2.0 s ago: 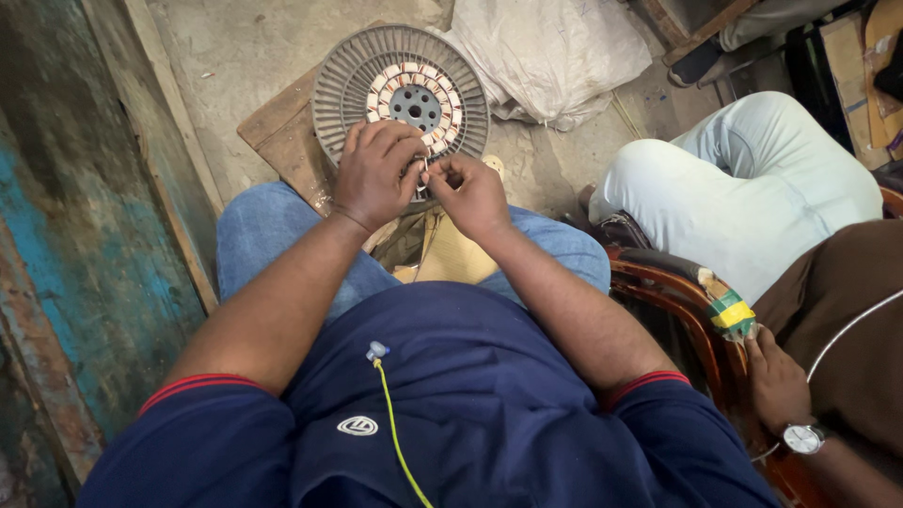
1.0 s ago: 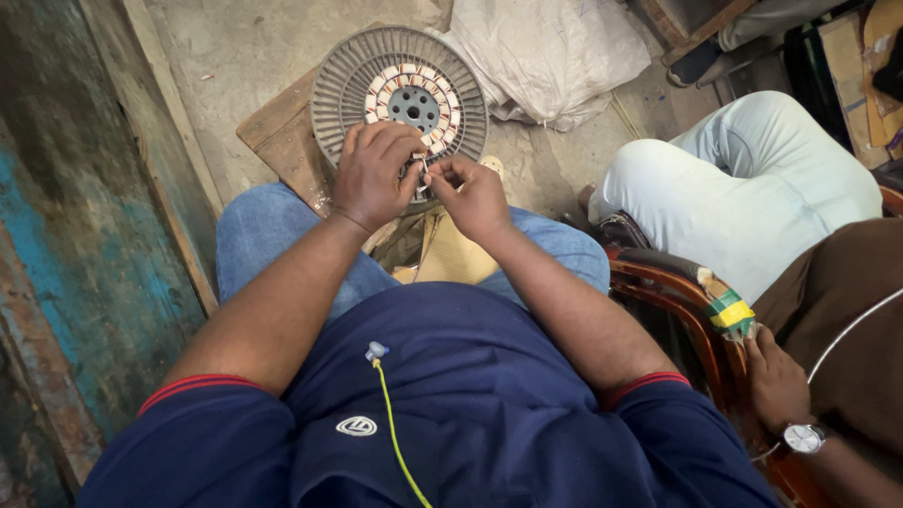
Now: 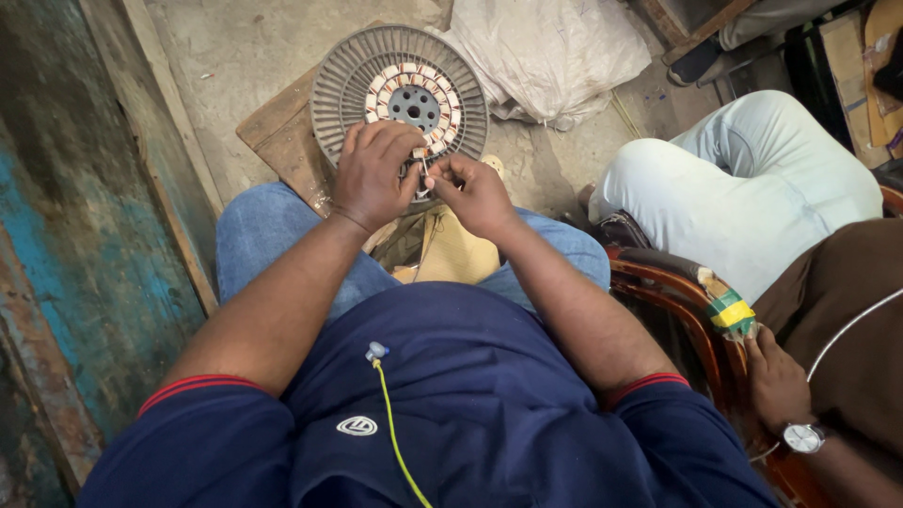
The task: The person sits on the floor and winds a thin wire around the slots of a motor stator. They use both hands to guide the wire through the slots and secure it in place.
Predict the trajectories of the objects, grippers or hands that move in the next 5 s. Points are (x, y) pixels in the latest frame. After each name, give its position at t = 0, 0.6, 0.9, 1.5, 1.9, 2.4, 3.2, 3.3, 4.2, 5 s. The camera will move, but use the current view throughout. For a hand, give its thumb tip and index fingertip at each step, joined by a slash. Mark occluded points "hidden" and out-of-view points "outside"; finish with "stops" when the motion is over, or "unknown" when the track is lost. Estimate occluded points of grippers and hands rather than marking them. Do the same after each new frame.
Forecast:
left hand: (418, 168)/(419, 144) (420, 170)/(419, 147) (424, 168)/(419, 148) (419, 163)/(423, 153) (419, 163)/(417, 155) (419, 185)/(416, 174) (416, 187)/(413, 178) (417, 186)/(413, 177) (408, 168)/(405, 159) (409, 165)/(408, 159)
right hand: (425, 181)/(430, 180) (425, 180)/(426, 179) (425, 181)/(428, 179) (436, 213)/(437, 197) (489, 165)/(483, 154) (477, 155)/(475, 150) (440, 146)/(437, 139) (439, 144)/(437, 139) (424, 141)/(418, 135) (431, 175)/(439, 162)

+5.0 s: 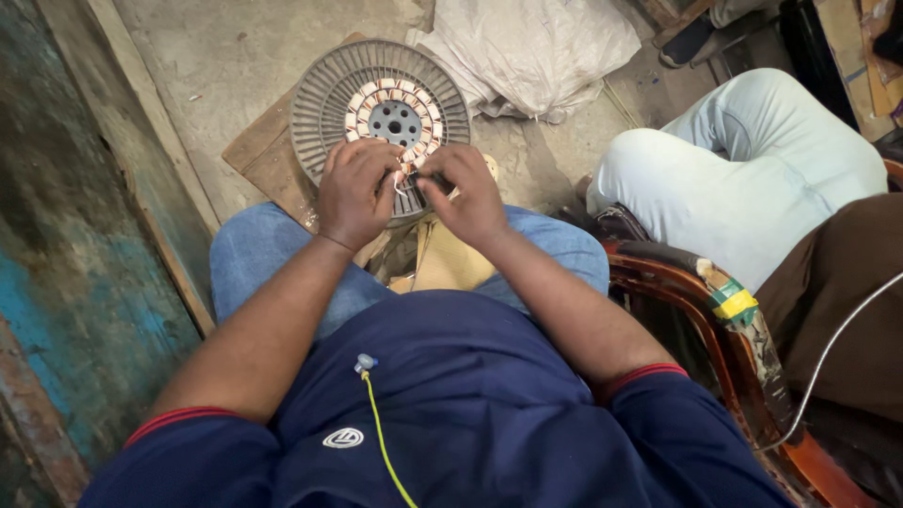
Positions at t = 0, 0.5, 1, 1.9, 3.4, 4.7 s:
thin wire with white sleeve: (399, 183) (401, 183) (414, 170) (396, 168) (403, 176) (410, 166)
right hand: (420, 183)/(426, 170) (409, 194)/(414, 181) (420, 182)/(424, 166) (428, 221)/(440, 214) (457, 236)/(468, 234) (414, 173)/(421, 175)

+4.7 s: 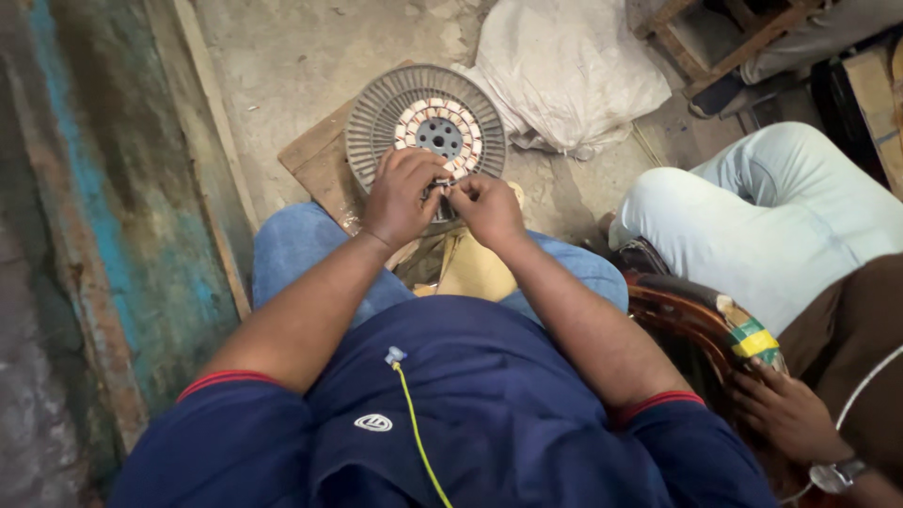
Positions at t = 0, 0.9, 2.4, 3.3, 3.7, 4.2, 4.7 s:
thin wire with white sleeve: (444, 183) hidden (438, 186) (424, 195) (415, 192) (421, 191) (427, 198)
left hand: (441, 193)/(445, 175) (458, 187)/(463, 169) (434, 187)/(440, 171) (422, 192)/(426, 182) (415, 190)/(414, 183) (410, 192)/(420, 180) (415, 201)/(429, 184)
right hand: (448, 191)/(454, 194) (464, 187)/(463, 190) (441, 195)/(447, 197) (430, 202)/(433, 201) (417, 200)/(424, 203) (421, 198)/(427, 200) (779, 54)/(769, 55)

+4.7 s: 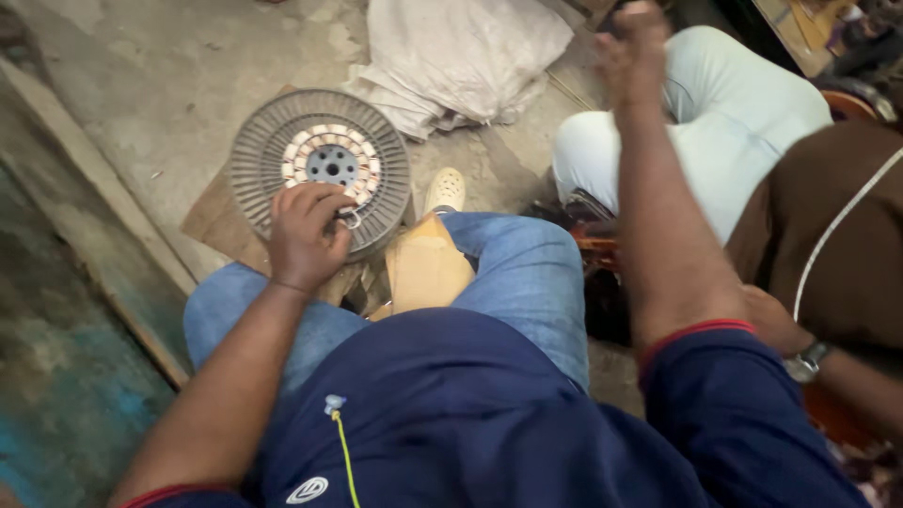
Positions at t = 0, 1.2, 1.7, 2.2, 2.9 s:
thin wire with white sleeve: (351, 219) (350, 240) (337, 265) (326, 294) hidden
left hand: (340, 225)/(348, 205) (336, 244)/(346, 225) (328, 268)/(332, 249) (315, 292)/(317, 277) (367, 243)/(367, 211)
right hand: outside outside outside outside (648, 122)/(637, 126)

